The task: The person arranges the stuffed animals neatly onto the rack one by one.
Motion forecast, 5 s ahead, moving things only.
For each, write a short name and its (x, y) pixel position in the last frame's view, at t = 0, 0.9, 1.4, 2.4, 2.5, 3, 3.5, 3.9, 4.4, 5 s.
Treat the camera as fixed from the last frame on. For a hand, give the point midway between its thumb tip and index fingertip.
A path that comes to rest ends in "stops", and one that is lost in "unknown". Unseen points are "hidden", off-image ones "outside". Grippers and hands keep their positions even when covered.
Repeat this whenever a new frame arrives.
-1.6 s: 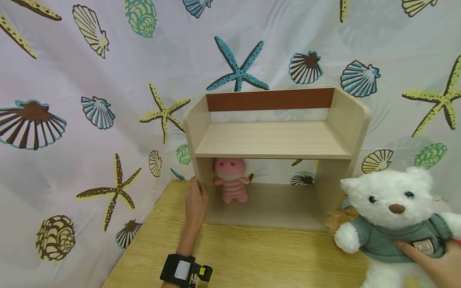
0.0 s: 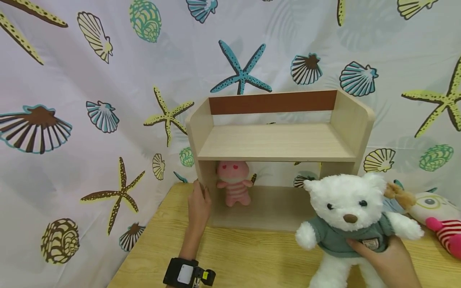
white teddy bear in green sweater: (349, 235) (339, 230) (330, 225) (320, 220) (319, 219) (316, 214) (313, 211) (312, 209) (309, 207) (307, 203)
right hand: (357, 224) (345, 219) (336, 215) (325, 211) (324, 211) (321, 207) (317, 203) stops

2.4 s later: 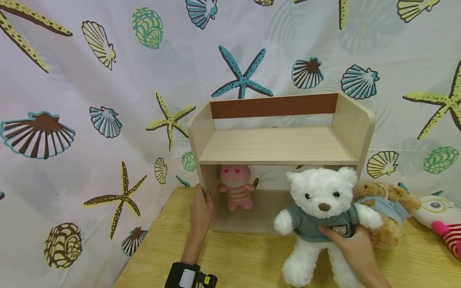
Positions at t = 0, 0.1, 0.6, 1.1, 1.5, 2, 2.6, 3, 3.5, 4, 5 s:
white teddy bear in green sweater: (323, 223) (321, 222) (319, 218) (316, 214) (314, 213) (311, 211) (309, 207) (308, 205) (308, 201) (307, 198) (303, 193)
right hand: (327, 214) (327, 214) (324, 211) (319, 207) stops

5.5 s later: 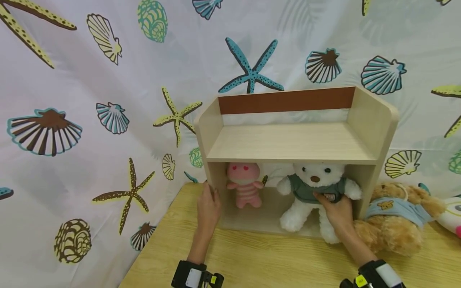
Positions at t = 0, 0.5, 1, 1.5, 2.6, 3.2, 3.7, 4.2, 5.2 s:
white teddy bear in green sweater: (316, 190) (314, 185) (313, 182) stops
right hand: (319, 184) (319, 180) (319, 177) (318, 176) (315, 171) (315, 172) (318, 173) (322, 178) (333, 185)

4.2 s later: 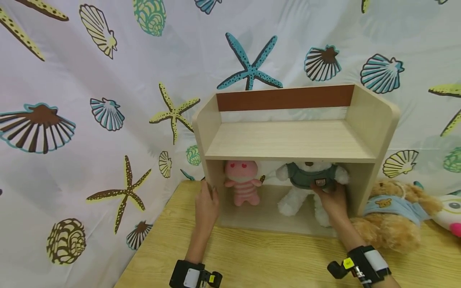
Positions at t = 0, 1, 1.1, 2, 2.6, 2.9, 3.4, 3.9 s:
right hand: (320, 178) (332, 185) (333, 186) (334, 193) (349, 195) (362, 193) (380, 190) (382, 196)

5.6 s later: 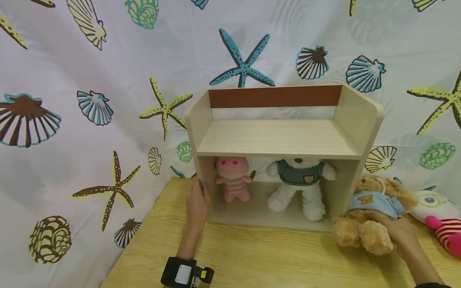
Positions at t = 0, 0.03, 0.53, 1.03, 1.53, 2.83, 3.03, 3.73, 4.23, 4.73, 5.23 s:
brown teddy bear in blue shirt: (373, 209) (373, 208) (376, 210) (377, 207) (385, 203) (409, 199) (413, 198) (425, 196) (435, 196) (428, 188) (409, 186)
right hand: (376, 208) (374, 208) (378, 215) (383, 205) (392, 205) (421, 205) (425, 205) (429, 196) (437, 193) (427, 182) (402, 183)

